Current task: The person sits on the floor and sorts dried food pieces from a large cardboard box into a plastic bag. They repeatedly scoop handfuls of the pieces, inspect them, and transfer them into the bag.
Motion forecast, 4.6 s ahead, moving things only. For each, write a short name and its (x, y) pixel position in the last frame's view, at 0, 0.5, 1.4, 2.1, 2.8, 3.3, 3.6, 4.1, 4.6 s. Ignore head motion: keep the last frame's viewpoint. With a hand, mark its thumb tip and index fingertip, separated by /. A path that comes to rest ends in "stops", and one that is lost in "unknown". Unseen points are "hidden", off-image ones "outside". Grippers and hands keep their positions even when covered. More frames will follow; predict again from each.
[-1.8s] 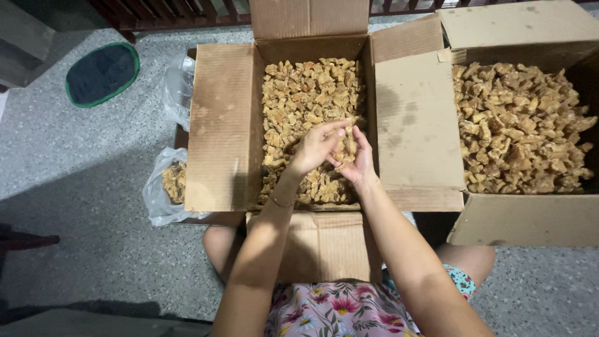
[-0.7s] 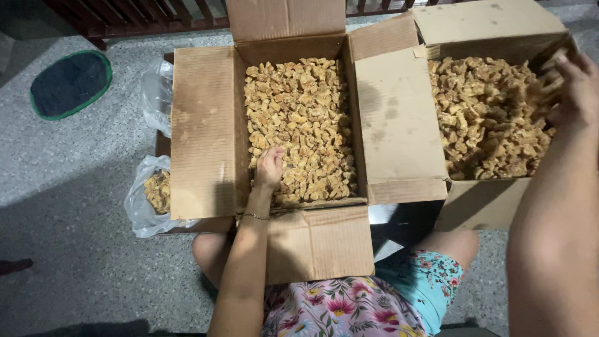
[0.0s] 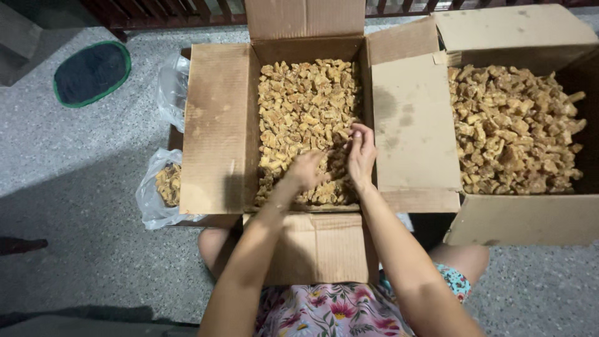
handful of dried food pieces: hidden hidden (331, 154) (338, 151) (336, 151) (348, 151) (343, 150) stops
left hand: (328, 176)/(322, 152) (342, 201)/(334, 190) (333, 138)/(340, 131) (320, 127)/(333, 133) (314, 140)/(316, 131) (303, 192)/(296, 190) (309, 183)/(309, 188) (326, 135)/(332, 139) (311, 141)/(316, 144)
right hand: (357, 130)/(353, 125) (349, 136)/(347, 134) (349, 131)/(331, 134) (354, 131)/(327, 130) (358, 132)/(329, 130) (366, 131)/(346, 133) (358, 132)/(339, 128) (356, 132)/(329, 131) (363, 130)/(335, 129)

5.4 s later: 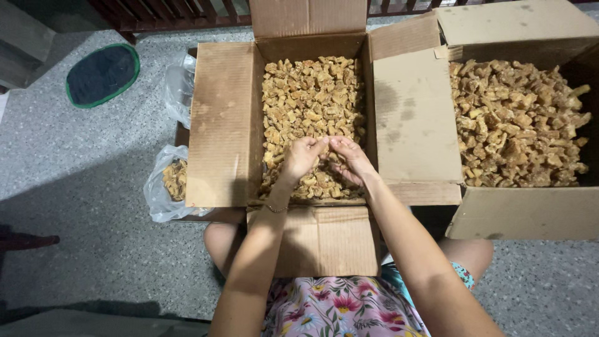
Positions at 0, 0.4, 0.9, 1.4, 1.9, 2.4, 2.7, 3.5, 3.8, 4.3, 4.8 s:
handful of dried food pieces: (337, 159) (343, 147) (351, 147) (516, 80) hidden hidden hidden hidden hidden hidden hidden
golden dried food chunk: hidden (323, 130) (301, 148) (299, 153) (316, 150) (332, 157) (335, 161) (325, 152) (321, 154) (166, 170) hidden
left hand: (324, 141)/(321, 150) (323, 136)/(327, 133) (295, 134)/(307, 132) (294, 142)/(297, 133) (318, 153)/(316, 137) (323, 140)/(334, 133) (321, 147)/(325, 138) (318, 156)/(320, 148) (311, 154)/(317, 148) (162, 179)/(159, 175) (170, 154)/(173, 146)
right hand: (334, 141)/(327, 140) (354, 128)/(337, 126) (359, 127)/(344, 128) (551, 55)/(526, 67) (434, 93)/(420, 95) (351, 139)/(331, 140) (349, 143)/(336, 142) (339, 149)/(330, 149) (333, 154)/(329, 151) (346, 146)/(333, 149) (354, 147)/(338, 149)

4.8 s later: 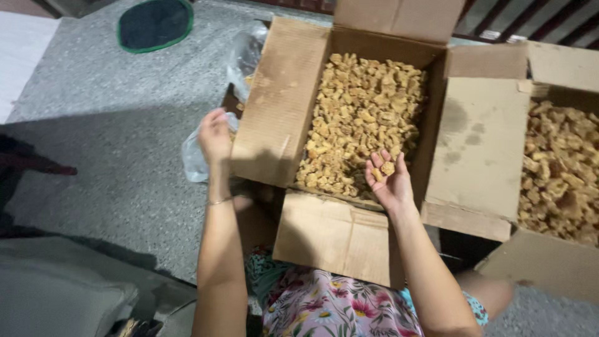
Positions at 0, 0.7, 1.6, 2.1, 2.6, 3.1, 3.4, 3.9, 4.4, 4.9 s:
clear plastic bag of dried food pieces: (199, 154) (199, 154) (199, 154) (211, 145) (220, 144) (230, 139) (217, 143) (217, 145) (229, 142) (225, 150)
few small dried food pieces: (384, 170) (388, 171) (384, 165) (283, 148) (275, 150) stops
left hand: (219, 118)/(222, 112) (332, 159)/(333, 155) (219, 135)/(211, 125) (250, 159)/(242, 154) (219, 134)/(211, 122) (236, 155)/(239, 139) (228, 153)/(230, 144) (237, 124)/(238, 121) (212, 127)/(211, 130) (200, 127)/(194, 123)
right hand: (402, 155)/(385, 154) (409, 154)/(393, 155) (392, 149)/(383, 145) (279, 130)/(274, 133) (269, 130)/(269, 136) (271, 131)/(269, 134) stops

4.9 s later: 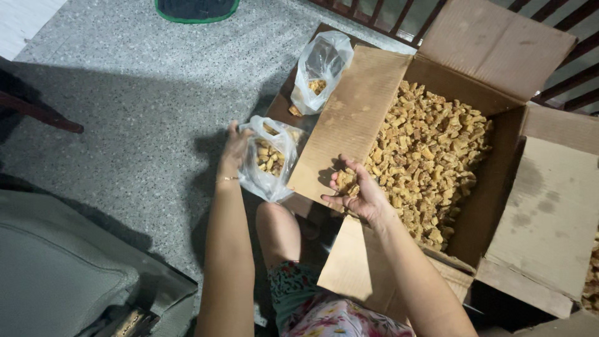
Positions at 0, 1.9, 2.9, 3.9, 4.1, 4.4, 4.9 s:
clear plastic bag of dried food pieces: (269, 158) (266, 165) (278, 148) (282, 139) (284, 138) (278, 140) (281, 146)
left hand: (250, 130)/(243, 123) (285, 159)/(282, 149) (238, 157)/(244, 153) (250, 138)/(252, 129) (253, 139)/(257, 131) (247, 138)/(245, 130) (257, 156)/(253, 137)
right hand: (349, 162)/(339, 159) (443, 140)/(449, 118) (322, 104)/(319, 99) (312, 109)/(308, 107) (314, 104)/(307, 105) (306, 108)/(309, 96) (308, 126)/(304, 115)

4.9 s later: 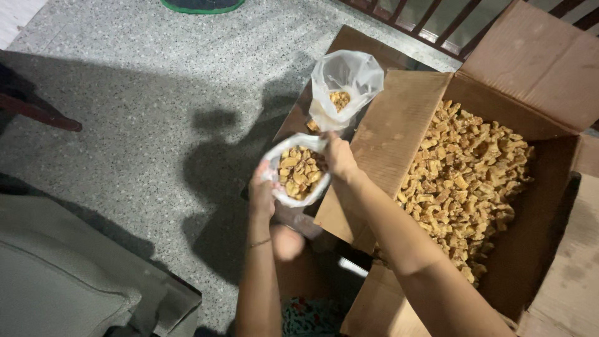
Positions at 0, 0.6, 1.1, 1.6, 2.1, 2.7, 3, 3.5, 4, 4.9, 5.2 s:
clear plastic bag of dried food pieces: (299, 170) (298, 174) (297, 173) (300, 171) (299, 170) (297, 175) (298, 174) (289, 174) (299, 183) stops
left hand: (273, 182)/(269, 160) (257, 175)/(258, 164) (267, 168)/(261, 155) (270, 175)/(281, 159) (267, 173)/(272, 154) (276, 163)/(282, 151) (286, 150)/(292, 135) (257, 170)/(259, 152) (300, 164)/(300, 149) (396, 251)/(402, 224) (453, 252)/(460, 224)
right hand: (328, 148)/(325, 136) (332, 143)/(327, 136) (322, 151)/(322, 139) (329, 153)/(321, 139) (332, 151)/(323, 132) (387, 174)/(377, 158) (347, 207)/(346, 192) (346, 208)/(343, 189) (449, 206)/(457, 190) (480, 232)/(481, 227) (498, 237)/(494, 229)

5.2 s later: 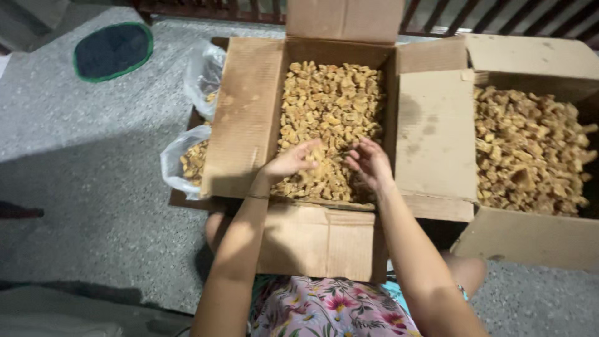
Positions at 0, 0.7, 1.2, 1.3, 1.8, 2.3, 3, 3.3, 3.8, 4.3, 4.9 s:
handful of dried food pieces: hidden (357, 155) (357, 151) (359, 152) (365, 150) (450, 145) hidden hidden hidden hidden hidden
large flat dried food piece: hidden hidden hidden hidden (332, 168) (329, 152) (326, 145) (327, 155) (322, 165) (335, 167) (330, 172)
left hand: (317, 165)/(322, 143) (331, 135)/(338, 136) (338, 136)/(342, 132) (331, 145)/(335, 138) (331, 169)/(331, 158) (314, 152)/(319, 143) (312, 152)/(314, 136) (316, 144)/(324, 141) (320, 145)/(329, 150) (328, 156)/(335, 153) (330, 163)/(338, 159)
right hand: (363, 144)/(361, 140) (374, 140)/(350, 134) (379, 142)/(356, 131) (379, 140)/(362, 134) (394, 141)/(370, 130) (473, 119)/(462, 122) (357, 141)/(353, 137) (341, 159)/(339, 148) (342, 166)/(337, 158) (345, 156)/(340, 150) (354, 155)/(347, 156)

